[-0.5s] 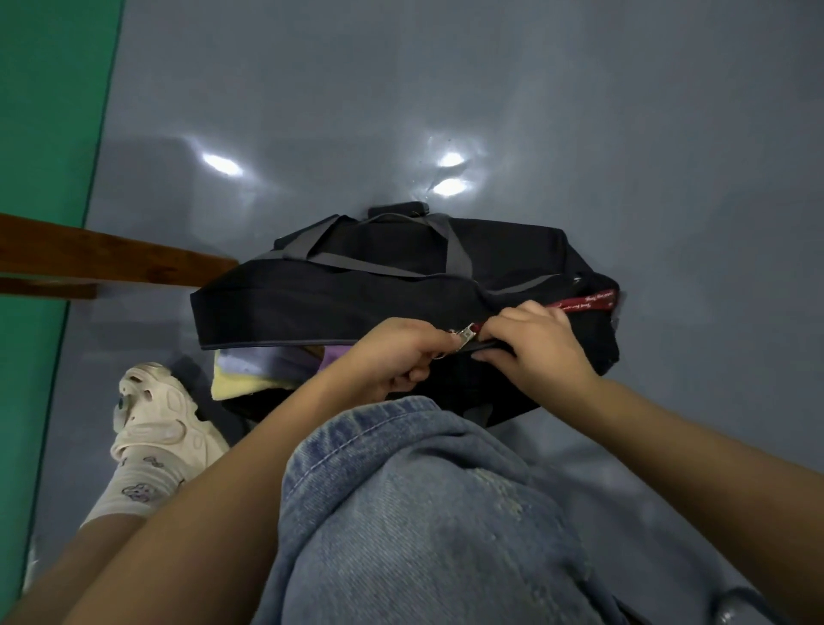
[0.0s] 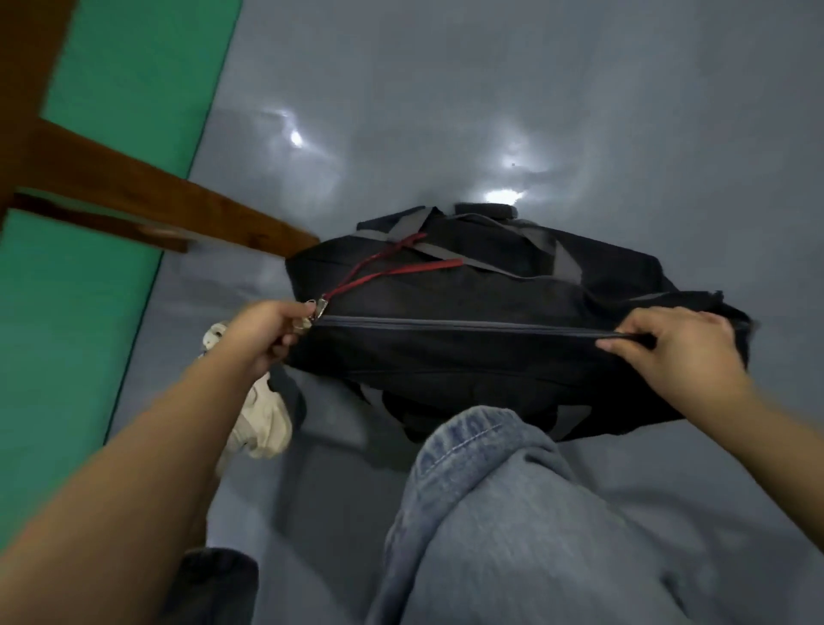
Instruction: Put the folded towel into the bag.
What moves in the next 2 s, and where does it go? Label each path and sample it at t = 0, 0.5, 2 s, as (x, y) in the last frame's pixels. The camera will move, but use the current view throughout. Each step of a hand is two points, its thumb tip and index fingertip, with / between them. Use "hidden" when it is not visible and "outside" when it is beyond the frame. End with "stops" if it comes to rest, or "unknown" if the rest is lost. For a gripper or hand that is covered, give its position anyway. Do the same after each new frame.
black duffel bag: (502, 329) (428, 315) (448, 310)
left hand: (311, 313)/(307, 316) (312, 268)/(303, 291) (264, 262)/(258, 266)
right hand: (600, 345)/(620, 347) (313, 302)/(334, 274) (340, 291)/(365, 288)

